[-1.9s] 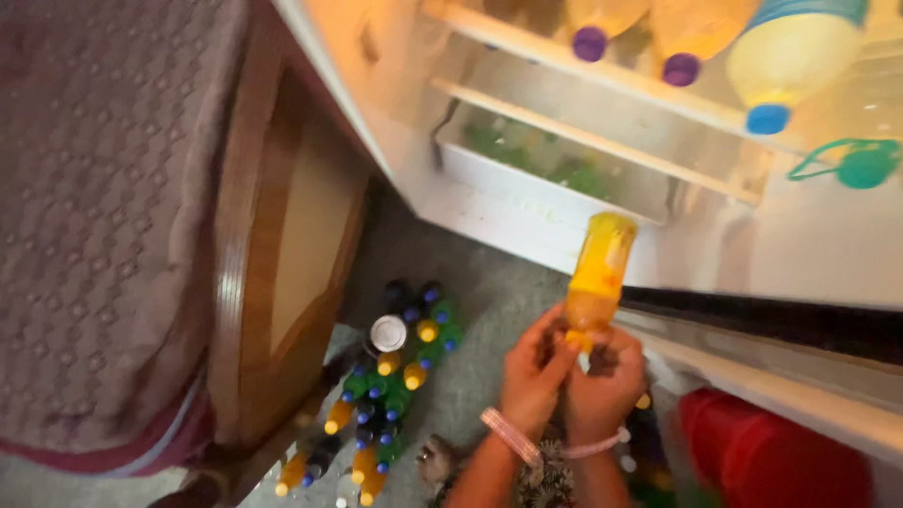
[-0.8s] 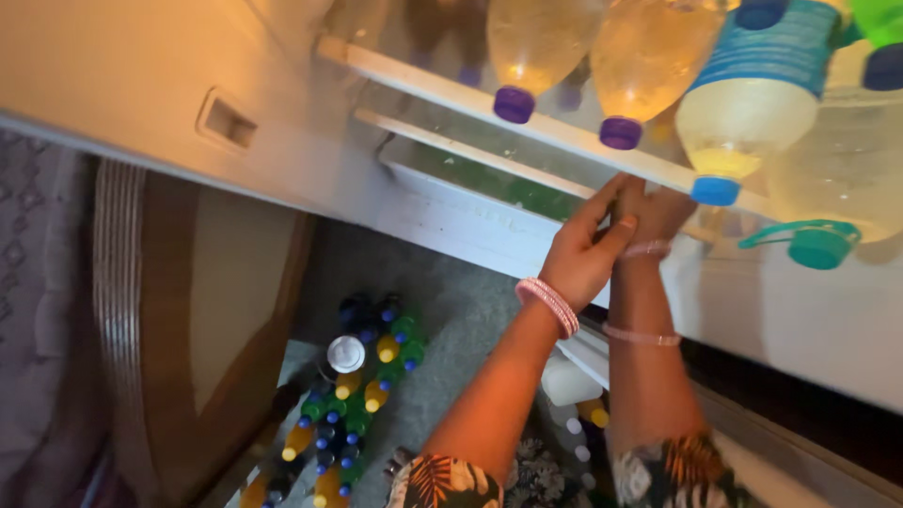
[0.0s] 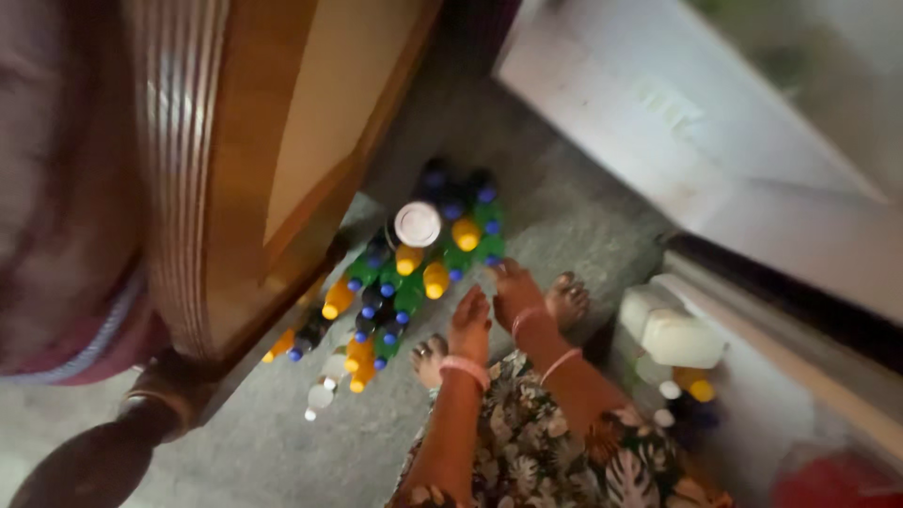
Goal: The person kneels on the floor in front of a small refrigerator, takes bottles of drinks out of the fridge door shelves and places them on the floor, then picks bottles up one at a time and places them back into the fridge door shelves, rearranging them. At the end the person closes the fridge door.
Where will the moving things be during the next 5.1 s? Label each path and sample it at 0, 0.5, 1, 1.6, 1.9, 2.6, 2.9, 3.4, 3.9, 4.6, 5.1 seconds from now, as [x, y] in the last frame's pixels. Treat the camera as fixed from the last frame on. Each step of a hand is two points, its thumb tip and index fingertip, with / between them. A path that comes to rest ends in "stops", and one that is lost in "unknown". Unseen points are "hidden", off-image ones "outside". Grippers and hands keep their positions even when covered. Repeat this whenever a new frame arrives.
small green soda bottle: [491, 250] [479, 263] [605, 300] outside hidden hidden hidden hidden hidden hidden hidden
small green soda bottle: [456, 262] [456, 262] [456, 262] [456, 262] [456, 262] [456, 262] [456, 262] [458, 264] [492, 299] outside hidden
left hand: [483, 302]/[479, 285] [484, 292]/[483, 278] [566, 321]/[555, 282] outside outside [622, 286]/[619, 267] [479, 319]/[472, 307] [465, 298]/[465, 287] [496, 312]/[495, 294] [757, 45]/outside outside
right hand: [500, 297]/[488, 264] [495, 283]/[505, 276] [564, 317]/[579, 321] outside outside [654, 275]/[661, 259] [501, 323]/[493, 304] [471, 290]/[472, 273] [505, 335]/[522, 332] [743, 80]/[784, 97] outside

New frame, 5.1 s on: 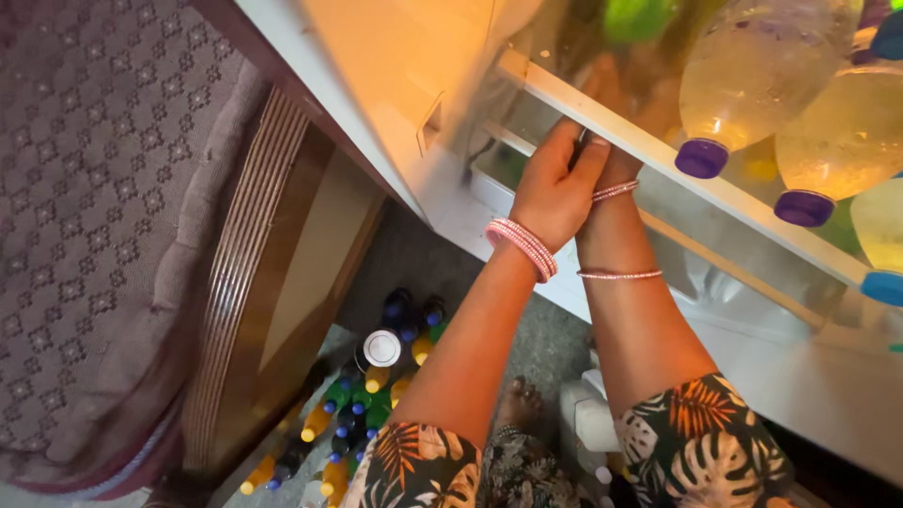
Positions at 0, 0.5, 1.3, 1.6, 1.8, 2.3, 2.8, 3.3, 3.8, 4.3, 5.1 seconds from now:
small orange drink bottle: [422, 349] [422, 349] [438, 374] [445, 387] [472, 383] [628, 224] hidden hidden hidden hidden hidden
small green soda bottle: [437, 333] [437, 333] [437, 333] [437, 333] [437, 333] [437, 333] [437, 333] [437, 333] [437, 333] [449, 359] [624, 278]
left hand: [606, 135]/[607, 124] [422, 373]/[420, 360] [439, 401]/[434, 385] [448, 417]/[444, 397] [468, 426]/[461, 395] [601, 288]/[591, 241] [648, 151]/[638, 140] [465, 308]/[464, 285] [435, 372]/[432, 358] [449, 385]/[444, 369] [599, 326]/[588, 281]
right hand: [612, 94]/[603, 84] [474, 356]/[472, 343] [442, 396]/[444, 379] [442, 432]/[455, 418] [463, 441]/[482, 431] [582, 294]/[616, 297] [638, 140]/[646, 143] [583, 264]/[598, 251] [452, 360]/[443, 338] [457, 369]/[465, 365] [595, 343]/[606, 346]

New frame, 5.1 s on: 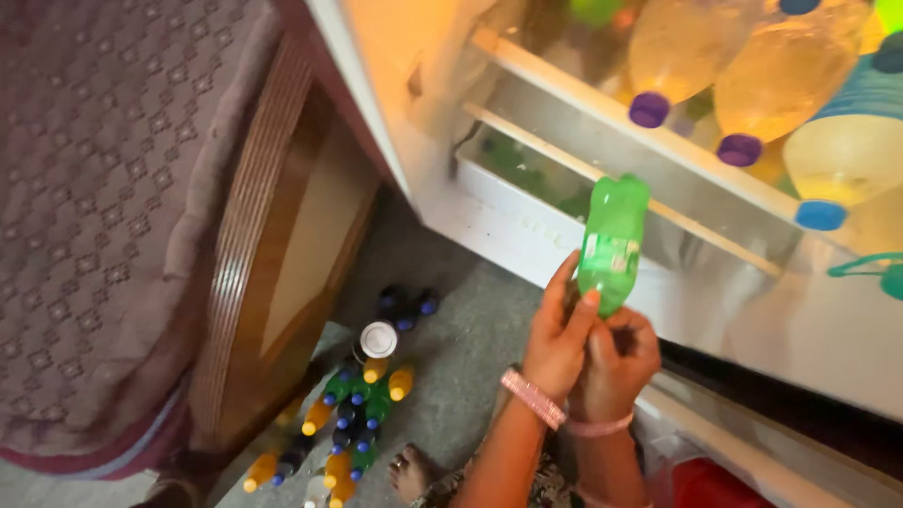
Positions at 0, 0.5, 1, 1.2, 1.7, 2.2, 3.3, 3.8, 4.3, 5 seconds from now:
small green soda bottle: [612, 243] [678, 110] hidden hidden hidden hidden hidden hidden hidden hidden
small dark cola bottle: [426, 301] [426, 301] [426, 301] [426, 301] [441, 302] [457, 336] [705, 185] hidden hidden hidden
small dark cola bottle: [406, 316] [406, 316] [406, 316] [406, 316] [406, 316] [406, 316] [406, 316] [406, 316] [406, 316] [431, 340]
left hand: [594, 296]/[579, 254] [654, 182]/[648, 151] [560, 262]/[558, 238] [463, 342]/[459, 326] [441, 353]/[437, 342] [457, 363]/[451, 350] [682, 200]/[678, 162] [617, 256]/[615, 221] [434, 371]/[432, 357] [437, 369]/[434, 355]
right hand: [593, 315]/[605, 318] [642, 146]/[651, 147] [615, 226]/[630, 219] [489, 314]/[489, 304] [453, 324]/[444, 306] [462, 359]/[473, 351] [682, 167]/[694, 171] [662, 210]/[690, 191] [445, 377]/[436, 357] [434, 343]/[449, 341]

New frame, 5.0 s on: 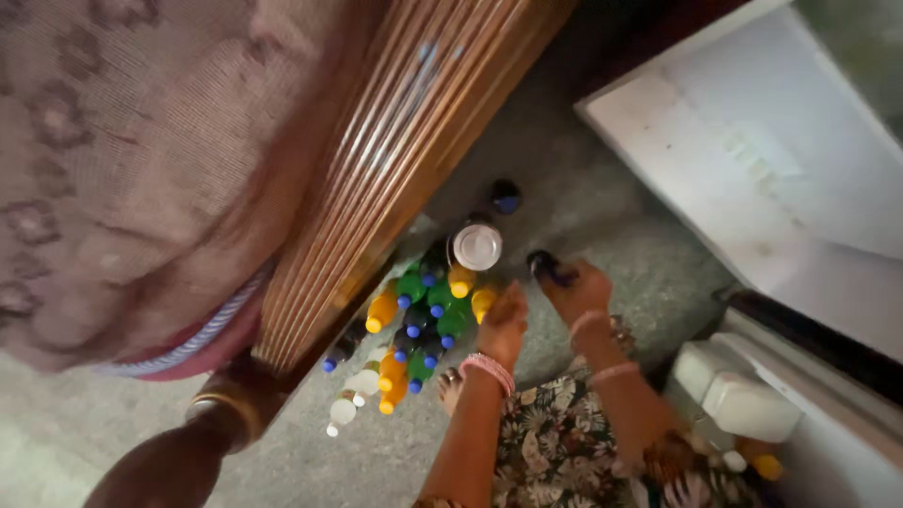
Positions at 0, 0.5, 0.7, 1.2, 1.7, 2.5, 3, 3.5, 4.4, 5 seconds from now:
small dark cola bottle: [549, 270] [654, 311] [768, 308] outside hidden hidden hidden hidden hidden hidden
small dark cola bottle: [505, 196] [505, 196] [505, 196] [505, 196] [505, 196] [505, 196] [505, 196] [550, 219] outside hidden
left hand: [525, 305]/[520, 284] [652, 362]/[613, 299] [769, 385]/[717, 293] outside outside outside [523, 253]/[519, 236] [527, 269]/[521, 249] outside outside
right hand: [540, 272]/[559, 274] [662, 387]/[682, 378] [747, 394]/[755, 380] outside outside outside [530, 231]/[525, 203] [545, 242]/[552, 235] outside outside

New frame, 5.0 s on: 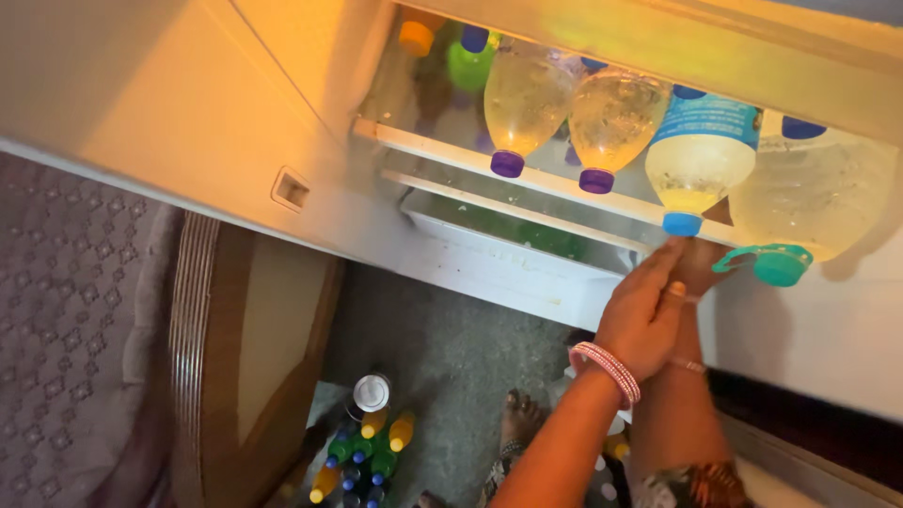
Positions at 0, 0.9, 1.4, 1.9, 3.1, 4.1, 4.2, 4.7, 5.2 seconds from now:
small cloudy white soda bottle with green label: outside outside outside outside outside outside outside [491, 351] [480, 226]
left hand: [682, 287]/[678, 242] outside/[491, 472] outside outside outside outside outside [485, 429]/[464, 385] [492, 296]/[479, 266]
right hand: [692, 212]/[708, 213] [532, 495]/[538, 457] outside outside outside outside outside [516, 388]/[495, 386] [492, 220]/[499, 215]

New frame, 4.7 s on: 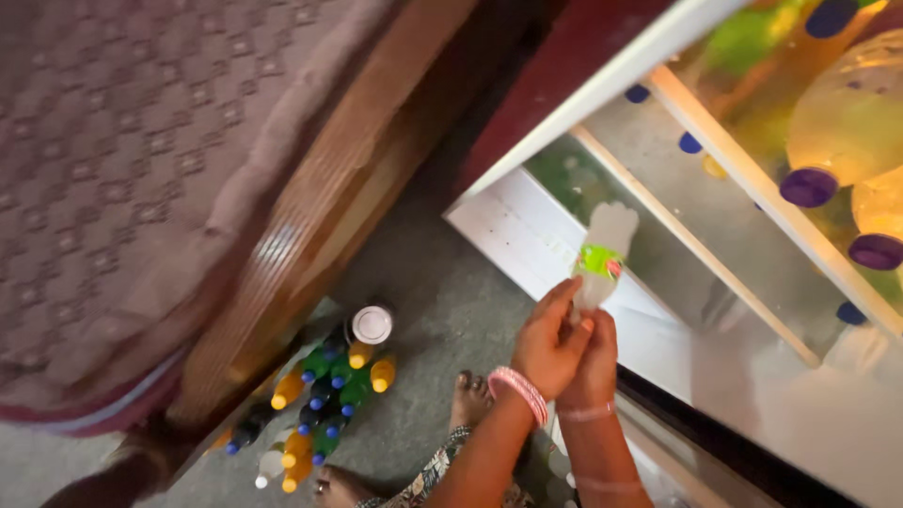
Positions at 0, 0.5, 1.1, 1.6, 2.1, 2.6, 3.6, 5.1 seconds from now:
small cloudy white soda bottle with green label: [602, 257] [592, 152] hidden hidden hidden hidden hidden hidden
small cloudy white soda bottle with green label: [269, 467] [269, 467] [269, 467] [269, 467] [269, 467] [269, 467] [307, 458] hidden
left hand: [586, 322]/[577, 275] [605, 212]/[597, 181] [595, 187]/[574, 159] [553, 227]/[539, 196] [398, 457]/[395, 440] [311, 496]/[307, 481] [321, 468]/[307, 461] unknown
right hand: [594, 305]/[572, 297] [601, 153]/[608, 152] [569, 139]/[571, 118] [589, 140]/[609, 113] [411, 441]/[407, 424] [337, 483]/[325, 472] [302, 506]/[310, 499] unknown

